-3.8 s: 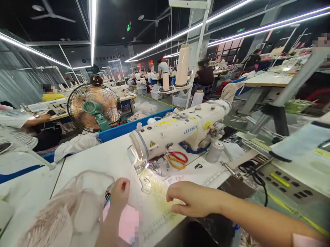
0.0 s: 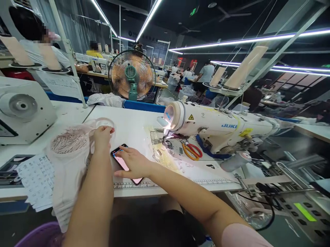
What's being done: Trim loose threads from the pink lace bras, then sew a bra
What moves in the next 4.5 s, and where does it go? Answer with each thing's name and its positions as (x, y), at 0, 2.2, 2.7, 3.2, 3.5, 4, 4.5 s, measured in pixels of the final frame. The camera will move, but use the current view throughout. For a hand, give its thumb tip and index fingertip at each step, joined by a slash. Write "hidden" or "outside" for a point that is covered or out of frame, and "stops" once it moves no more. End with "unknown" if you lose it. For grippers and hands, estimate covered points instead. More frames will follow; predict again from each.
scissors with red and yellow handles: (190, 150) (190, 150) (190, 150) (190, 150) (191, 152) (183, 149) (194, 153)
left hand: (111, 123)/(111, 125) (139, 140)/(138, 142) unknown
right hand: (114, 176)/(114, 156) (176, 173)/(175, 170) (226, 145)/(227, 146) (192, 148)/(193, 146) (193, 155)/(194, 150) (185, 151)/(186, 145) (195, 155)/(197, 151)

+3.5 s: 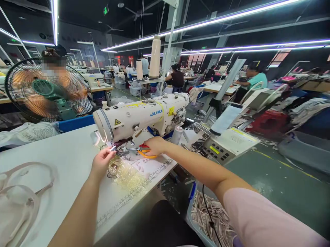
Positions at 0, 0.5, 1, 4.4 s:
scissors with red and yellow handles: (144, 151) (137, 152) (148, 150) (128, 198)
right hand: (145, 154)/(147, 148) (137, 154)/(138, 147) (147, 153)/(148, 147) (118, 216)/(136, 202)

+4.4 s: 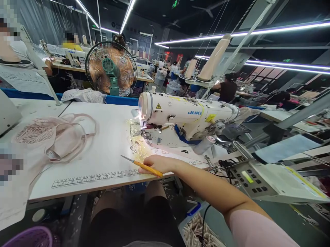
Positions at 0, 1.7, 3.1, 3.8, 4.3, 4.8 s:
scissors with red and yellow handles: (144, 167) (179, 143) stops
right hand: (136, 172)/(149, 173) (93, 223)/(98, 215) (149, 204)/(145, 210) (146, 208)/(152, 214) stops

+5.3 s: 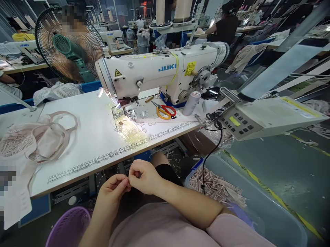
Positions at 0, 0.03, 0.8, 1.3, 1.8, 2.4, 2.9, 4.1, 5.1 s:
thin length of pale thread: (128, 178) (128, 178) (128, 178) (129, 178) (128, 180) (137, 181) (139, 185) stops
left hand: (129, 179)/(128, 181) (129, 179)/(128, 181) (130, 180)/(129, 181) (130, 179)/(129, 181) (132, 183)/(130, 183) (140, 187)/(139, 193) (141, 189)/(142, 195) (138, 188)/(139, 189) (140, 188)/(140, 190)
right hand: (131, 178)/(136, 181) (131, 178)/(136, 181) (131, 178)/(136, 182) (131, 178)/(136, 181) (128, 178)/(129, 183) (134, 174)/(135, 175) (138, 174)/(140, 176) (140, 187)/(144, 191) (139, 188)/(145, 190)

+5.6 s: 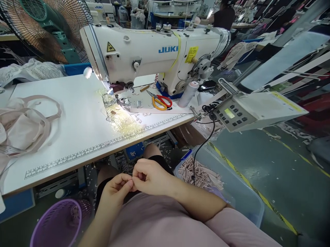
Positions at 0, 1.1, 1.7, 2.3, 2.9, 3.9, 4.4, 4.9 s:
thin length of pale thread: (132, 178) (134, 180) (131, 176) (122, 176) (108, 180) (110, 213) (112, 188) (128, 175)
left hand: (134, 181)/(135, 183) (136, 181)/(136, 185) (133, 179)/(134, 186) (107, 173)/(104, 178) (79, 176)/(76, 180) (110, 216)/(110, 223) (109, 201)/(113, 204) (111, 196)/(110, 202)
right hand: (134, 180)/(139, 183) (136, 181)/(138, 181) (129, 172)/(131, 170) (132, 174)/(136, 175) (128, 182)/(132, 180) (111, 216)/(113, 219) (110, 181)/(121, 174) (147, 137)/(153, 139)

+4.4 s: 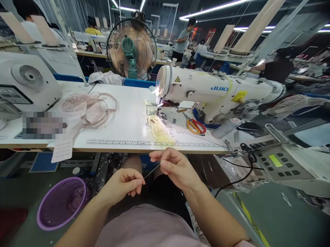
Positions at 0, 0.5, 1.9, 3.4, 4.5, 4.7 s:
thin length of pale thread: (152, 172) (161, 170) (147, 181) (147, 176) stops
left hand: (145, 181)/(144, 186) (141, 181)/(139, 186) (151, 180)/(148, 187) (149, 174)/(148, 177) (148, 175)/(146, 174) (148, 175)/(146, 174)
right hand: (160, 163)/(164, 164) (189, 146)/(191, 150) (149, 183)/(150, 186) (149, 179)/(150, 183) (147, 177)/(146, 183) (146, 177)/(145, 183)

